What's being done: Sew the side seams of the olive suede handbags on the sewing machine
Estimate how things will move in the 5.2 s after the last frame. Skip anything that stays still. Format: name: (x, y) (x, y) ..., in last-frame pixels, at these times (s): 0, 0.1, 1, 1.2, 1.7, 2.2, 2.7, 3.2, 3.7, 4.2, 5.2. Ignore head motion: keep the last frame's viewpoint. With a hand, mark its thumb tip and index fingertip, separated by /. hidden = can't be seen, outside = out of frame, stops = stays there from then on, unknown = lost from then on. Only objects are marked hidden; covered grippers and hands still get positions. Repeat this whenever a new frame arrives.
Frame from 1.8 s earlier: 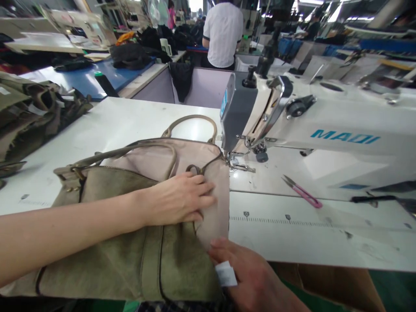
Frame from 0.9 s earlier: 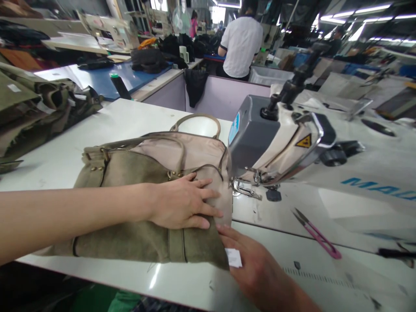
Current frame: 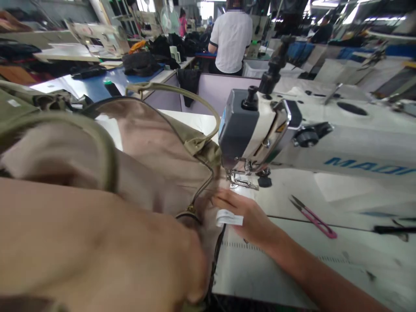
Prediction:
olive suede handbag with beige lining: (124, 191) (124, 206) (138, 218) (137, 219) (139, 220) (139, 221) (141, 218) (141, 219) (150, 206) (149, 199) (148, 195)
right hand: (223, 210)/(211, 202) (225, 213)/(210, 202) (231, 205)/(220, 196) (229, 202)/(221, 198) (227, 208)/(215, 205) (226, 218)/(215, 211) (228, 217)/(217, 209) (228, 210)/(219, 205) (230, 201)/(222, 190) (235, 197)/(223, 189) (236, 198)/(225, 189)

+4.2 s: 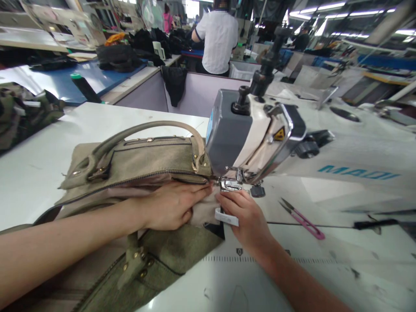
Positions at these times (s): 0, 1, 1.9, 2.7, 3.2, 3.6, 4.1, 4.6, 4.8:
olive suede handbag with beige lining: (127, 217) (125, 211) (112, 267) (120, 262) (118, 265) (119, 255) (131, 233) (139, 211) (144, 205)
left hand: (188, 210)/(213, 188) (193, 198)/(214, 191) (197, 288)/(193, 267) (219, 251)/(236, 242) (203, 229)/(215, 222) (200, 225)/(206, 218) (203, 202)/(212, 198) (204, 190)/(208, 188) (201, 180)/(193, 171)
right hand: (226, 206)/(213, 198) (227, 206)/(215, 197) (222, 269)/(208, 268) (225, 289)/(203, 289) (216, 302)/(203, 306) (216, 297)/outside (216, 265)/(207, 271) (221, 238)/(212, 240) (221, 230)/(209, 228)

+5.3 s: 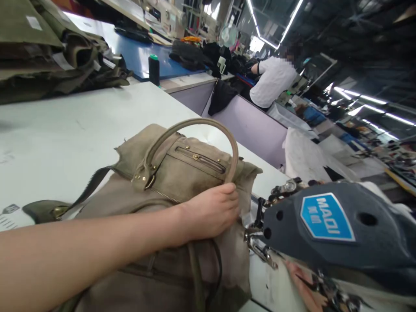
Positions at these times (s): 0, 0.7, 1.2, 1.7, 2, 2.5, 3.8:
olive suede handbag with beige lining: (172, 217) (165, 237) (193, 227) (187, 232) (185, 233) (180, 236) (209, 182)
left hand: (235, 217)/(230, 215) outside/(239, 299) (166, 300)/(236, 309) outside outside outside (184, 201)/(190, 185)

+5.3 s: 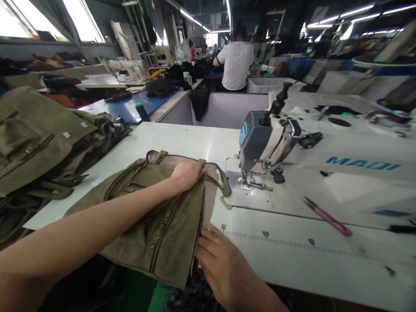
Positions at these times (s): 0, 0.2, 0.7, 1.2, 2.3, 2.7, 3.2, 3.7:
olive suede handbag with beige lining: (153, 217) (156, 221) (130, 226) (133, 211) (138, 210) (138, 212) (135, 216) (138, 217)
left hand: (205, 170)/(197, 175) (206, 175)/(199, 174) (192, 206)/(181, 218) (188, 164)/(184, 168) (195, 177)/(197, 173) (199, 174)/(198, 162) (206, 177)/(203, 171) (206, 181)/(202, 175)
right hand: (201, 261)/(188, 259) (208, 274)/(195, 268) (192, 190)/(188, 192) unknown

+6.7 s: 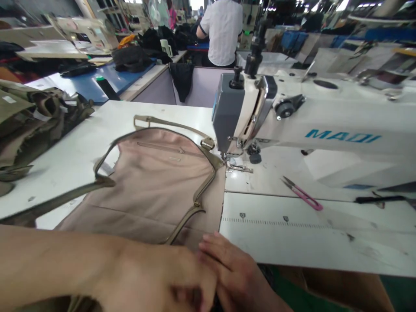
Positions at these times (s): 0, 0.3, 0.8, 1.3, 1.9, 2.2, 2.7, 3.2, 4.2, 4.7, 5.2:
olive suede handbag with beige lining: (146, 225) (142, 231) (139, 238) (138, 240) (132, 233) (133, 234) (138, 228) (149, 195) (140, 204) (137, 225) (142, 218)
left hand: (189, 282)/(194, 283) (189, 240)/(201, 229) (187, 235)/(203, 234) (186, 234)/(202, 233) (183, 213)/(207, 205) (181, 212)/(215, 206) (185, 209)/(217, 208) (188, 171)/(217, 176) (191, 295)/(188, 298) (208, 204)/(213, 195) (192, 194)/(220, 186)
right hand: (218, 269)/(196, 257) (226, 275)/(204, 265) (223, 245)/(217, 242) (216, 234)/(208, 226) (219, 236)/(205, 230) (222, 264)/(206, 235) (231, 252)/(214, 241) (229, 219)/(212, 211) (223, 208)/(212, 208) (208, 259)/(196, 264) (201, 286)/(198, 284)

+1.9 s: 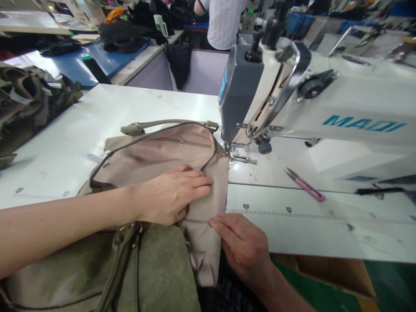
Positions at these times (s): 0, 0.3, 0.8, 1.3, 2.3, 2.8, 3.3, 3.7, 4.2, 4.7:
olive suede handbag with beige lining: (133, 225) (135, 226) (140, 220) (149, 187) (141, 196) (138, 217) (144, 211) (149, 197) (161, 167) (162, 173)
left hand: (186, 205)/(211, 197) (184, 204)/(218, 198) (187, 201)/(221, 200) (190, 162)/(220, 168) (198, 285)/(195, 288) (212, 196)/(217, 186) (195, 185)/(224, 177) (204, 169)/(224, 165) (203, 147)/(222, 150) (175, 243)/(215, 212)
right hand: (224, 227)/(210, 221) (227, 254)/(210, 226) (237, 243)/(219, 232) (234, 211)/(216, 202) (228, 200)/(217, 199) (213, 250)/(201, 254) (208, 277)/(204, 274) (224, 248)/(215, 250) (225, 210)/(214, 210) (227, 215)/(216, 213)

